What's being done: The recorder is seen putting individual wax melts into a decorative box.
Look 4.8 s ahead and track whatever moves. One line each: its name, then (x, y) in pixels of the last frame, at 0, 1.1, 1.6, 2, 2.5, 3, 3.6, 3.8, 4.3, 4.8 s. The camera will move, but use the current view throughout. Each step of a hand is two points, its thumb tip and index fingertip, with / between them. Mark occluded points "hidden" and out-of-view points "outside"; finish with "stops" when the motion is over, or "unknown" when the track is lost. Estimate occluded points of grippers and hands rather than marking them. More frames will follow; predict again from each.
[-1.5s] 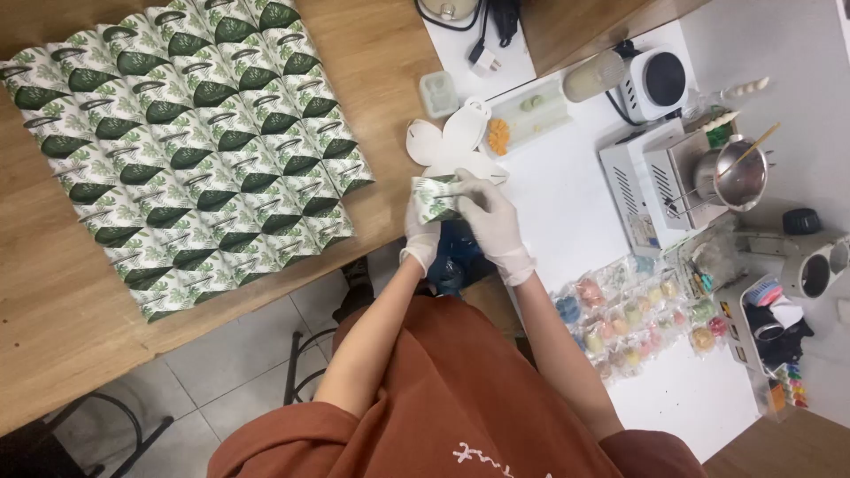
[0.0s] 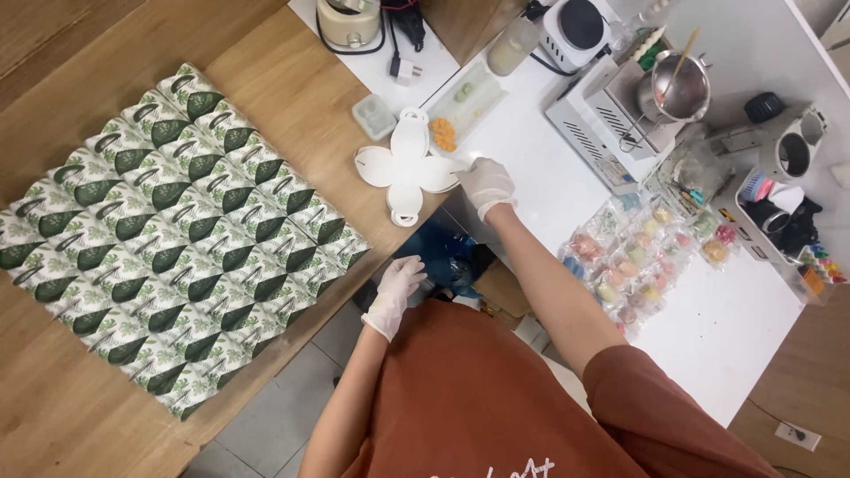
foldable leaf-patterned box, white inside: (409, 169) (512, 181) (558, 214) (558, 214) (558, 214) (558, 214) (526, 220) (528, 221) (533, 217) (547, 210)
yellow wax melt in clear wrapper: (715, 251) (715, 251) (715, 251) (715, 251) (723, 277) (748, 278) (546, 208) (549, 208) (546, 208) (563, 203)
left hand: (414, 261)/(419, 259) (450, 266)/(454, 268) (523, 273)/(520, 276) (536, 276)/(528, 279) (533, 280)/(527, 283) (515, 253)/(504, 265) (486, 239)/(482, 244) (488, 236)/(484, 241) (509, 222)/(494, 211) (533, 220)/(527, 187)
right hand: (457, 172)/(471, 174) (576, 213)/(566, 222) (627, 246)/(620, 252) (717, 292)/(718, 305) (703, 277)/(696, 280) (720, 291)/(725, 290) (530, 214)/(529, 204) (530, 217)/(534, 203) (552, 212)/(567, 212) (557, 214)/(564, 204)

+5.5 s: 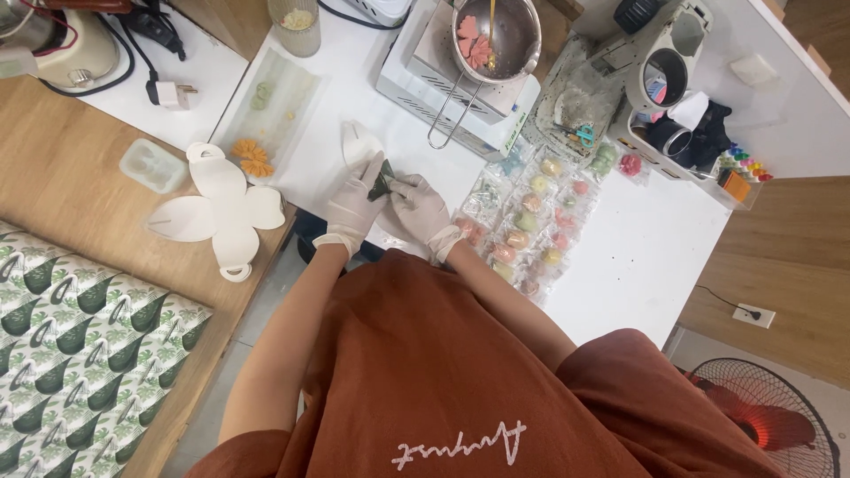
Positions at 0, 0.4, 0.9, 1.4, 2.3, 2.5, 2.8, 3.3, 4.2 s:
foldable leaf-patterned box, white inside: (381, 183) (386, 184) (388, 181) (384, 184) (394, 183) (393, 183) (393, 184) (396, 186) (406, 191)
left hand: (385, 197)/(379, 152) (388, 194)/(377, 166) (382, 192)/(378, 176) (374, 208)/(366, 182) (388, 193)/(387, 179) (389, 190)/(389, 179) (390, 196)/(390, 181) (390, 195)/(391, 179) (388, 200)/(395, 190)
right hand: (393, 194)/(387, 181) (397, 185)/(394, 178) (400, 191)/(389, 181) (397, 192)/(391, 181) (397, 186)/(393, 175) (397, 187)/(393, 177) (395, 192)/(394, 182) (395, 192)/(392, 177) (409, 199)/(415, 186)

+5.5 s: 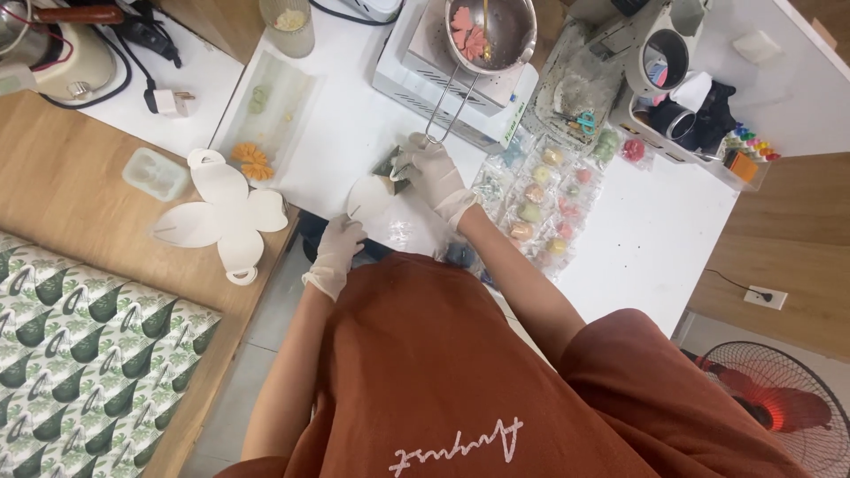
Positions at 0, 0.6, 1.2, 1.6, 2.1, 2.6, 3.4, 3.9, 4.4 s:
foldable leaf-patterned box, white inside: (390, 177) (405, 184) (405, 184) (409, 184) (407, 191) (405, 189) (386, 227) (286, 297) (55, 219)
left hand: (362, 227)/(359, 219) (394, 191)/(391, 171) (396, 192)/(394, 184) (398, 192)/(400, 179) (394, 196)/(402, 186) (402, 196)/(403, 185) (378, 240)/(372, 233) (289, 320)/(274, 321) (119, 474)/(93, 475)
right hand: (414, 164)/(397, 154) (408, 186)/(409, 177) (408, 186)/(413, 183) (410, 187)/(423, 189) (417, 188)/(420, 185) (415, 186)/(418, 190) (394, 235)/(383, 224) (295, 305)/(283, 300) (42, 211)/(33, 207)

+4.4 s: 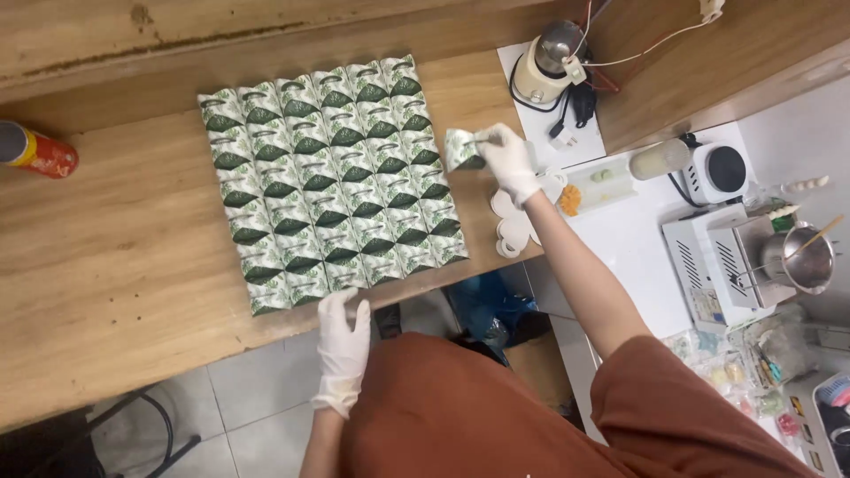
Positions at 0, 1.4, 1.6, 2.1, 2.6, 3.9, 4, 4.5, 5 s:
foldable leaf-patterned box, white inside: (464, 150) (406, 73) (406, 73) (406, 73) (406, 73) hidden hidden hidden hidden
foldable leaf-patterned box, white inside: (521, 212) (521, 212) (521, 212) (521, 212) (520, 222) (621, 307) (624, 307) (637, 312) (634, 318)
left hand: (365, 305)/(352, 289) (380, 285)/(377, 280) (398, 299)/(412, 301) (421, 303)/(434, 301) (457, 309)/(468, 310) (569, 352)/(568, 355) (570, 353)/(566, 355) (591, 351)/(579, 353) (662, 369)/(654, 355)
right hand: (477, 144)/(477, 139) (446, 109)/(444, 95) (466, 231)/(463, 225) (533, 266)/(555, 262) (560, 243)/(563, 253) (632, 362)/(630, 357) (639, 362)/(631, 355) (715, 457)/(713, 451) outside

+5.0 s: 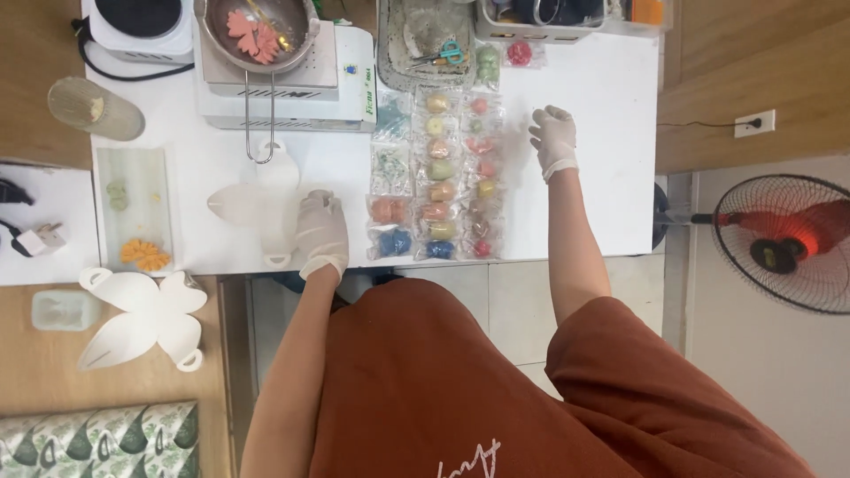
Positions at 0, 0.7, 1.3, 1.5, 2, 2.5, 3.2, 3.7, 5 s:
foldable leaf-patterned box, white inside: (272, 203) (288, 195) (285, 194) (286, 201) (312, 206) (313, 203) (291, 211) (282, 210) (287, 204)
red wax melt in clear wrapper: (518, 53) (524, 61) (451, 116) (315, 192) (303, 209) (306, 206) (279, 213) (270, 214) hidden
left hand: (340, 200)/(326, 195) (312, 208)/(298, 194) (270, 243)/(241, 246) (281, 249)/(267, 251) (317, 251)/(329, 256) (326, 250)/(333, 248) (259, 228)/(249, 237) (275, 216)/(248, 213) (290, 214)/(272, 179)
right hand: (536, 113)/(543, 105) (525, 53)/(526, 52) (460, 119)/(482, 93) (325, 185)/(334, 170) (308, 206)/(321, 192) (313, 201)/(317, 164) (296, 194)/(320, 159) (284, 210)/(313, 185) (297, 220)/(277, 192)

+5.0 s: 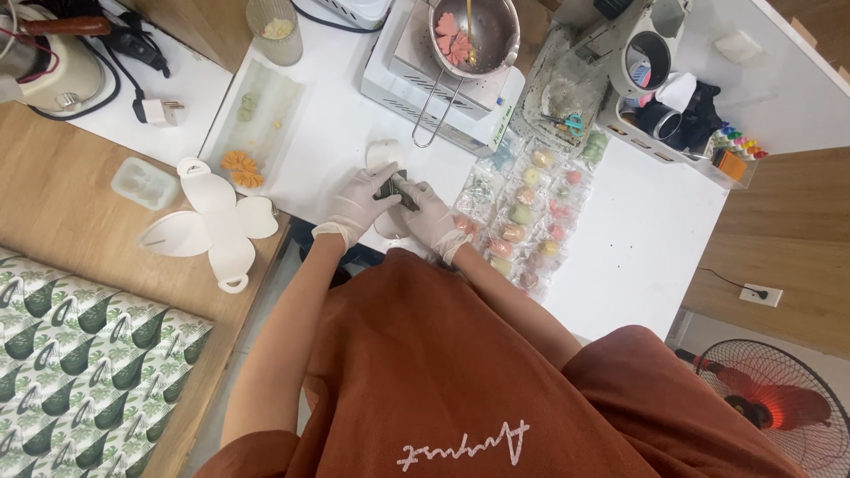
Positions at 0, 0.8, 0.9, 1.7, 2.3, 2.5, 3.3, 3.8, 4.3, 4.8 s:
foldable leaf-patterned box, white inside: (394, 190) (382, 187) (381, 187) (376, 192) (385, 191) (385, 191) (378, 199) (382, 192) (385, 195) (389, 194)
left hand: (396, 199)/(395, 164) (375, 194)/(381, 183) (376, 195)/(377, 188) (364, 211)/(358, 178) (379, 194)/(378, 184) (380, 195)/(378, 187) (347, 213)/(337, 207) (337, 212)/(339, 212) (372, 199)/(365, 172) (376, 197)/(377, 185)
right hand: (398, 207)/(395, 177) (395, 192)/(387, 184) (392, 195)/(386, 186) (389, 194)/(388, 191) (397, 187)/(392, 179) (396, 188)/(390, 180) (379, 190)/(375, 183) (399, 195)/(398, 186) (392, 201)/(395, 196) (399, 197)/(397, 190)

